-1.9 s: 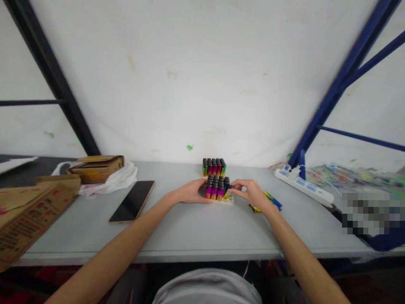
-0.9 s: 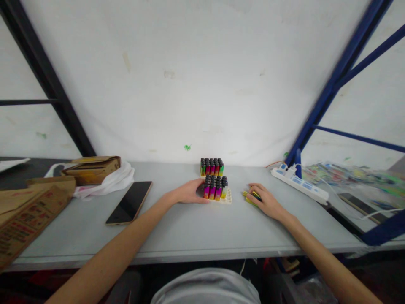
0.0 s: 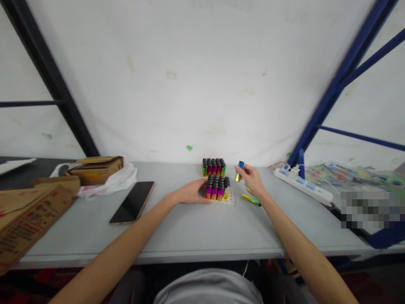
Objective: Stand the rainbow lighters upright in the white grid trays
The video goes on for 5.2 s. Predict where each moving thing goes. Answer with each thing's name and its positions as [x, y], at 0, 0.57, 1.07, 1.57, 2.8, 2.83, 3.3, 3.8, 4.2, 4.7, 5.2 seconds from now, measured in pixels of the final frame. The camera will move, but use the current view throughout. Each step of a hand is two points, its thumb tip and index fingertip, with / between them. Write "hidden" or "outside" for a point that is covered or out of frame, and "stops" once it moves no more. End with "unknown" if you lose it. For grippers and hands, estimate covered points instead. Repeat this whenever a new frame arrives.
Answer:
blue-yellow rainbow lighter: [240, 171] [239, 175] [239, 178] [240, 177] [226, 193] stops
blue-yellow rainbow lighter: hidden hidden hidden hidden hidden hidden [252, 186] [246, 175] [240, 182] stops

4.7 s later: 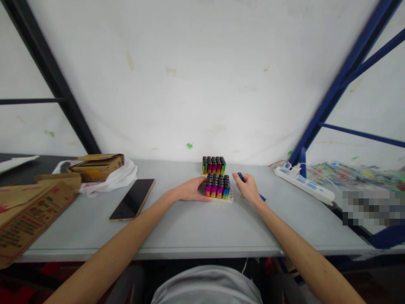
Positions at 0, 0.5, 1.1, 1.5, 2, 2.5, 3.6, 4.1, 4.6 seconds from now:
blue-yellow rainbow lighter: [227, 191] [227, 191] [227, 191] [227, 191] [227, 191] [227, 191] [219, 189] stops
blue-yellow rainbow lighter: [241, 177] [241, 178] [238, 173] [234, 179] [232, 181] [231, 182] [226, 181] stops
blue-yellow rainbow lighter: hidden hidden hidden hidden hidden [254, 195] [250, 173] stops
right hand: [233, 174]/[239, 184] [233, 175]/[239, 186] [233, 173]/[231, 174] [232, 174]/[234, 180] [231, 183]/[231, 184] [247, 197]/[248, 192] [245, 168]/[245, 173] [244, 165]/[243, 169] [240, 166]/[247, 178]

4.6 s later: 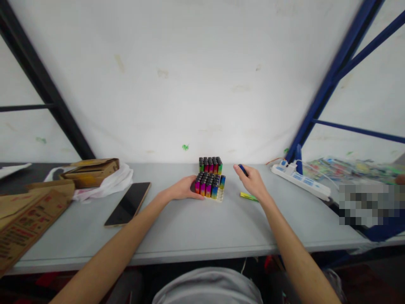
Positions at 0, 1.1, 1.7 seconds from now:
blue-yellow rainbow lighter: [243, 171] [235, 174] [225, 182]
right hand: [235, 166]/[242, 177] [228, 173]/[232, 180] [223, 183]/[224, 182]

